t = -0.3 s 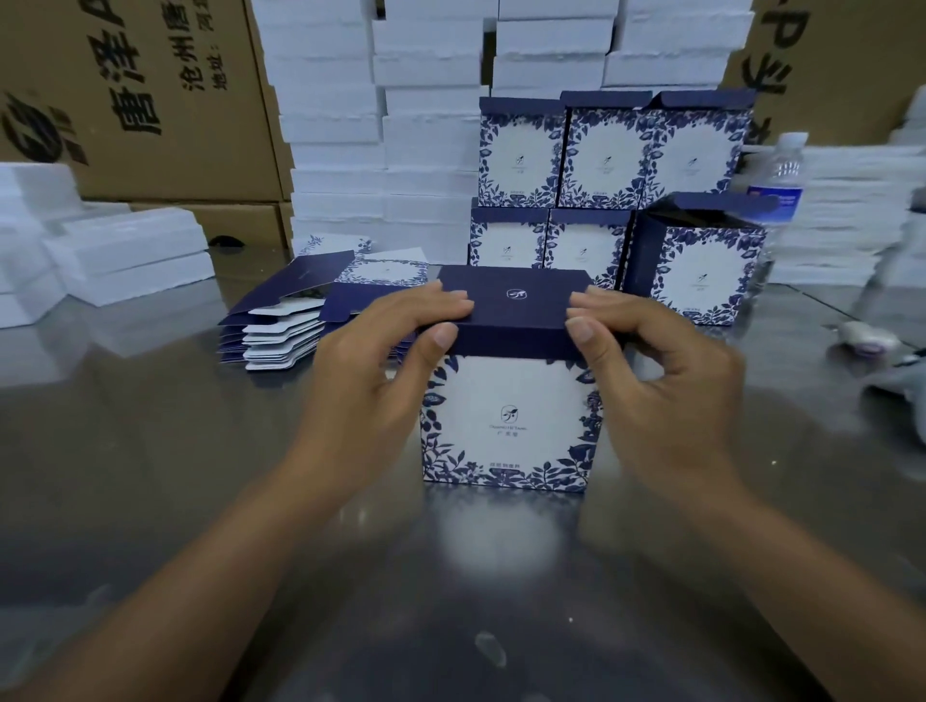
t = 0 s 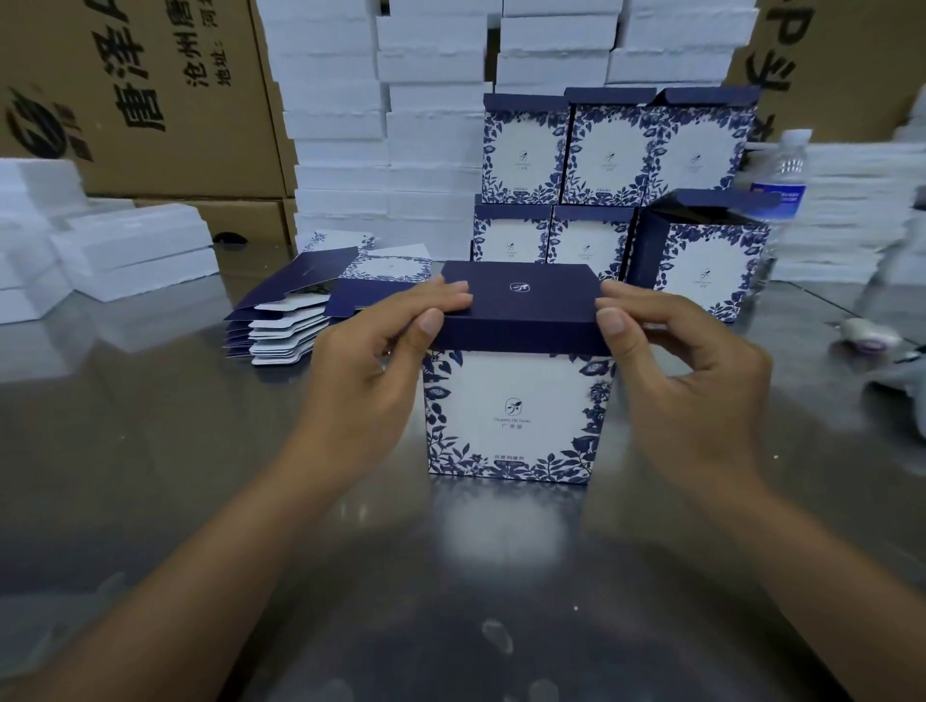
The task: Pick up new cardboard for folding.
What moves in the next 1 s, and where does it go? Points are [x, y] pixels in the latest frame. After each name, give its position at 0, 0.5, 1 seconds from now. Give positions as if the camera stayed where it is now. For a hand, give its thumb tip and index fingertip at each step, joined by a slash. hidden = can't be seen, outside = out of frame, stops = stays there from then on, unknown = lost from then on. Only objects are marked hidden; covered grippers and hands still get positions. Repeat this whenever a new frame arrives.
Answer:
navy and white floral box: [517, 376] [544, 350] [589, 269]
left hand: [434, 309]/[465, 278] [526, 392]/[468, 289] [468, 425]/[515, 418]
right hand: [607, 302]/[609, 292] [559, 347]/[575, 285] [632, 272]/[620, 218]

